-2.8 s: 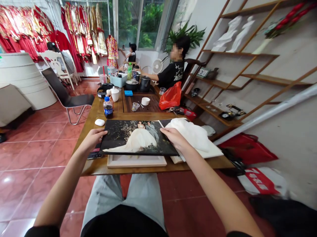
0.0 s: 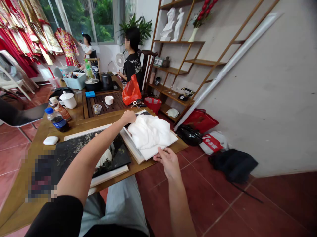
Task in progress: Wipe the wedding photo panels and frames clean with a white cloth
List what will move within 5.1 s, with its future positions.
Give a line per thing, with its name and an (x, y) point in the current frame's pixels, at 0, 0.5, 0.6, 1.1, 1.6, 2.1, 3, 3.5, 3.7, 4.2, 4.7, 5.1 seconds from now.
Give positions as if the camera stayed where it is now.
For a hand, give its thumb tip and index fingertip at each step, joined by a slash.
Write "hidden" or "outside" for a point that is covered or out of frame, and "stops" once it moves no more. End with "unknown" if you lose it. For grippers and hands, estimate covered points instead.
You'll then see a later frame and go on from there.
white close-up wedding photo panel: (149, 140) (153, 138) (154, 137) (136, 147) (87, 169) (86, 168) (83, 159) (80, 148) (79, 149) (82, 153) (78, 155) (81, 149)
white cloth: (150, 132) (153, 132) (154, 131) (135, 137) (91, 159) (90, 160) (88, 162) (93, 160) (91, 159) (89, 158) (98, 154) (83, 173)
left hand: (137, 117)/(133, 115) (141, 113)/(138, 113) (141, 111)/(139, 111) (130, 105)/(123, 110) (94, 128)/(90, 131) (93, 131)/(92, 133) (76, 142)/(83, 136) (74, 142)/(82, 136) (75, 141)/(81, 136) (78, 143)/(77, 133) stops
right hand: (157, 148)/(161, 151) (158, 149)/(161, 152) (160, 149)/(163, 151) (138, 167)/(143, 163) (85, 190)/(96, 183) (79, 190)/(94, 182) (82, 190)/(77, 162) (83, 186)/(80, 165) (82, 185)/(79, 164) (81, 185)/(80, 162) (95, 173)/(95, 155) (64, 209)/(70, 181)

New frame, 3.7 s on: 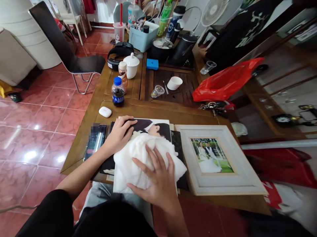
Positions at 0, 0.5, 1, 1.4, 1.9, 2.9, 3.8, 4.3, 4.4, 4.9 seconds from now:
white close-up wedding photo panel: (145, 153) (145, 150) (140, 149) (145, 143) (142, 148) (143, 148) (144, 147) (144, 147) (143, 148) (146, 143)
white cloth: (148, 163) (147, 161) (160, 165) (137, 175) (160, 172) (157, 171) (156, 165) (160, 164) (165, 166) (143, 170)
left hand: (132, 128)/(138, 123) (132, 129)/(134, 117) stops
right hand: (131, 180)/(132, 159) (129, 179)/(133, 157) (145, 176)/(151, 158) (113, 193)/(122, 174) (146, 181)/(154, 164) (137, 176)/(143, 160) (136, 171)/(141, 154) (141, 166)/(148, 151) (146, 164)/(156, 150) (124, 184)/(125, 165)

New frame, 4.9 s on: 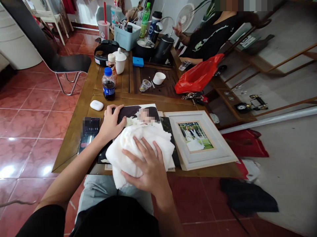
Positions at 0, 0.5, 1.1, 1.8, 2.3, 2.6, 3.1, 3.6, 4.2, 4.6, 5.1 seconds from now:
white cloth: (140, 151) (159, 147) (154, 151) (138, 153) (154, 149) (155, 148) (157, 148) (140, 152) (155, 147) (153, 148) (146, 147)
right hand: (123, 169)/(122, 150) (144, 157)/(146, 143) (139, 164)/(139, 150) (122, 172)/(116, 155) (139, 163)/(137, 146) (139, 162)/(139, 144) (142, 160)/(142, 145) (122, 170)/(119, 153) (139, 157)/(139, 143) (139, 158)/(138, 144) (129, 161)/(128, 145)

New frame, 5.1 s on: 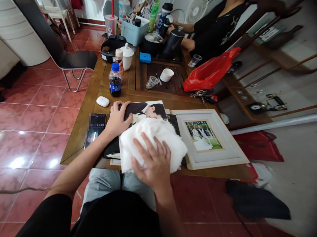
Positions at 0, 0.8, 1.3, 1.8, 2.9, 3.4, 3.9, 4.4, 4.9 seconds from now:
white close-up wedding photo panel: (143, 126) (143, 126) (140, 133) (143, 127) (140, 133) (144, 125) (141, 133) (144, 125) (140, 133)
white cloth: (152, 144) (150, 144) (168, 142) (152, 145) (167, 145) (146, 148) (170, 144) (147, 148) (169, 144)
right hand: (134, 156)/(134, 140) (132, 158)/(131, 142) (152, 149)/(155, 135) (136, 157)/(134, 142) (150, 151)/(155, 138) (126, 161)/(126, 146) (152, 152)/(156, 137) (127, 161)/(126, 146) (151, 152)/(158, 136)

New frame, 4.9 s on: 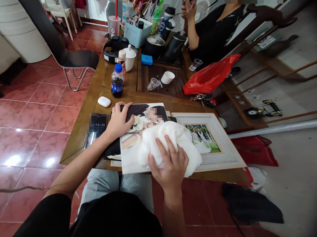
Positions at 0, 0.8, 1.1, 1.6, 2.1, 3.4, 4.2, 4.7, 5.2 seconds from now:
white close-up wedding photo panel: (141, 134) (141, 134) (142, 130) (143, 131) (142, 144) (142, 135) (145, 128) (146, 126) (142, 134)
white cloth: (170, 146) (171, 145) (161, 146) (159, 144) (158, 121) (167, 143) (164, 149) (150, 153) (170, 149)
left hand: (132, 116)/(132, 104) (131, 116)/(132, 104) (131, 116)/(132, 104) (132, 116)/(132, 104) (132, 117)/(132, 104) (136, 122)/(137, 110) stops
right hand: (152, 154)/(159, 138) (153, 152)/(158, 136) (141, 155)/(144, 138) (141, 154)/(141, 137) (145, 131)/(145, 115) (153, 154)/(156, 136) (149, 161)/(149, 144) (134, 170)/(129, 153) (154, 158)/(158, 141)

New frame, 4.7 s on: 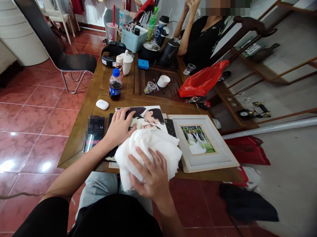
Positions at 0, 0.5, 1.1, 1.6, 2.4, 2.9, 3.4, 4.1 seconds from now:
white close-up wedding photo panel: (144, 128) (140, 136) (142, 146) (142, 146) (139, 136) (142, 132) (143, 132) (143, 129)
white cloth: (148, 155) (167, 150) (157, 121) (157, 120) (162, 147) (155, 150) (157, 147) (153, 148)
left hand: (135, 124)/(135, 113) (135, 124)/(135, 113) (134, 124)/(134, 114) (133, 124)/(134, 114) (134, 124)/(137, 115) (134, 123)/(137, 115) (135, 124)/(140, 117) (137, 124)/(140, 121)
right hand: (132, 172)/(128, 154) (152, 159)/(155, 142) (147, 128)/(146, 114) (146, 129)/(145, 114) (149, 160)/(148, 143) (133, 168)/(137, 149) (141, 163)/(142, 145) (137, 164)/(136, 147)

